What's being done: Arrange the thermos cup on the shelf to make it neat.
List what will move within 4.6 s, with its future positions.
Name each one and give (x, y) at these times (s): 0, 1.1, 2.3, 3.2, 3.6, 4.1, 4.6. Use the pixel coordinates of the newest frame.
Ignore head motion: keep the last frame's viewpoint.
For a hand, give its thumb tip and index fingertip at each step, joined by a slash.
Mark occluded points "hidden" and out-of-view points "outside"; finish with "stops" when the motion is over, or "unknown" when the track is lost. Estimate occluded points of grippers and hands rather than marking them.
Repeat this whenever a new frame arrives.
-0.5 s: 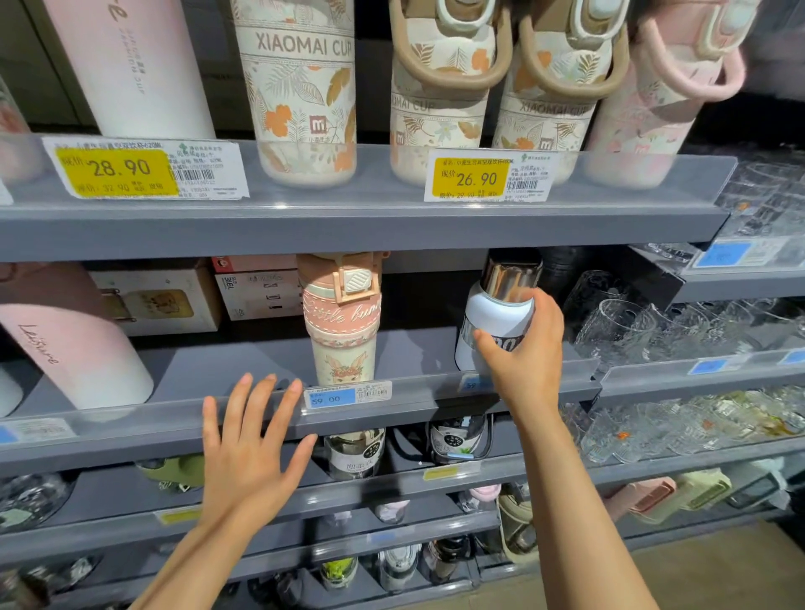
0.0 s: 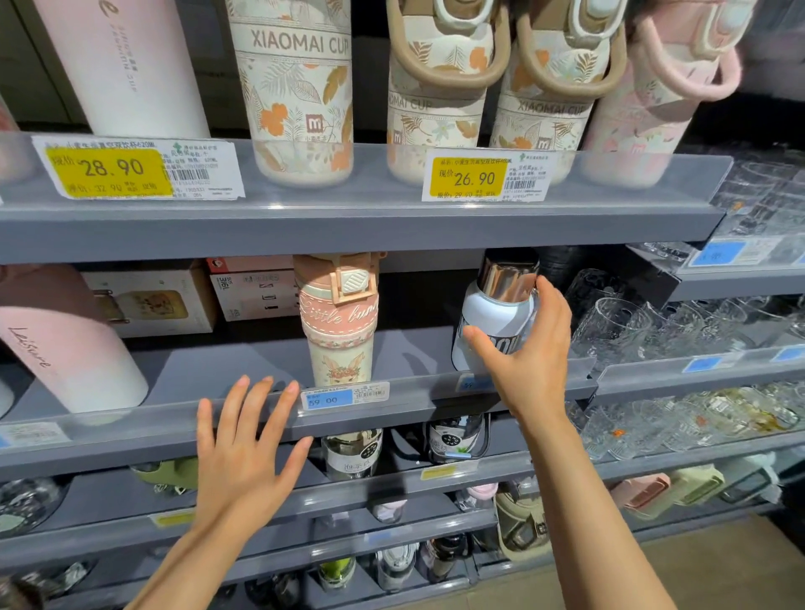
pink gradient Leisure thermos: (65, 340) (65, 340) (65, 340) (47, 336) (68, 331) (74, 330) (82, 332)
left hand: (303, 433)/(288, 380) (300, 438)/(288, 382) (304, 429)/(286, 380) (94, 368)/outside (108, 353)/outside (123, 352)/outside (126, 360)/outside
right hand: (469, 328)/(534, 280) (473, 320)/(525, 265) (483, 335)/(553, 279) (312, 344)/(388, 293) (307, 340)/(384, 293) (309, 343)/(386, 296) (301, 350)/(385, 298)

